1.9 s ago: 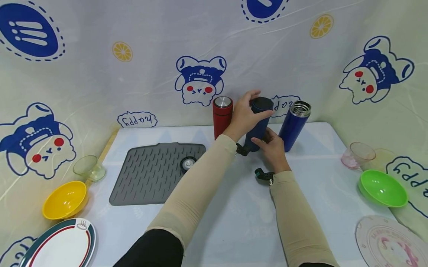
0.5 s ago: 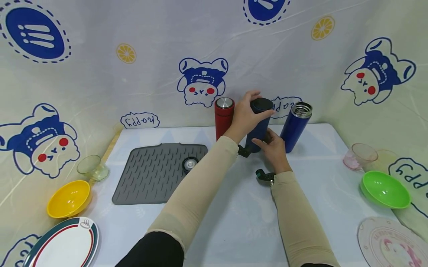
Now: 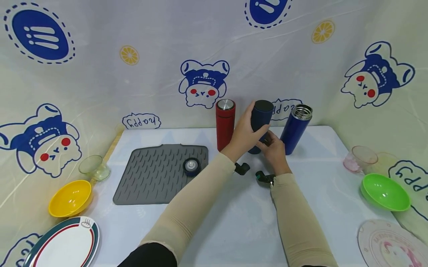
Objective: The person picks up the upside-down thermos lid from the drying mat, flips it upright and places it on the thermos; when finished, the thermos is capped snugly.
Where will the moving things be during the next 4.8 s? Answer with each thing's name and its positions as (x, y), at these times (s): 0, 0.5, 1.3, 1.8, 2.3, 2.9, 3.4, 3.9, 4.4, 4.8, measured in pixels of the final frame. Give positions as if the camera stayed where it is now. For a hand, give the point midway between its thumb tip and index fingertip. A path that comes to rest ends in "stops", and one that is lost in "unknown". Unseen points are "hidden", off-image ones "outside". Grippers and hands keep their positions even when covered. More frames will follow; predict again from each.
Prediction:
glossy blue thermos lid: (192, 167) (192, 167) (192, 167) (192, 167) (191, 166) (192, 166) (194, 159) (199, 155) (210, 148) (223, 146)
left hand: (260, 112) (250, 128) (194, 140) (187, 147) (192, 163) (193, 164) (196, 159) (201, 155) (212, 148) (224, 145)

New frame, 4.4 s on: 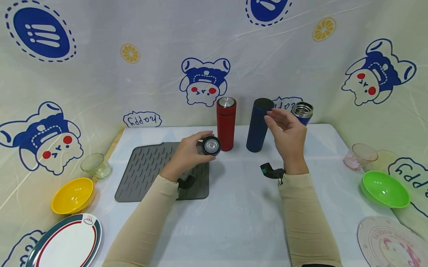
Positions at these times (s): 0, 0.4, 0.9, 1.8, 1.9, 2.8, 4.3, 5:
glossy blue thermos lid: (211, 146) (224, 144) (227, 144) (230, 139) (230, 139) (228, 138) (269, 109) (302, 103)
left hand: (213, 145) (225, 143) (229, 144) (225, 136) (224, 135) (227, 137) (268, 108) (303, 101)
right hand: (267, 114) (232, 132) (229, 140) (232, 135) (232, 135) (232, 135) (293, 113) (316, 117)

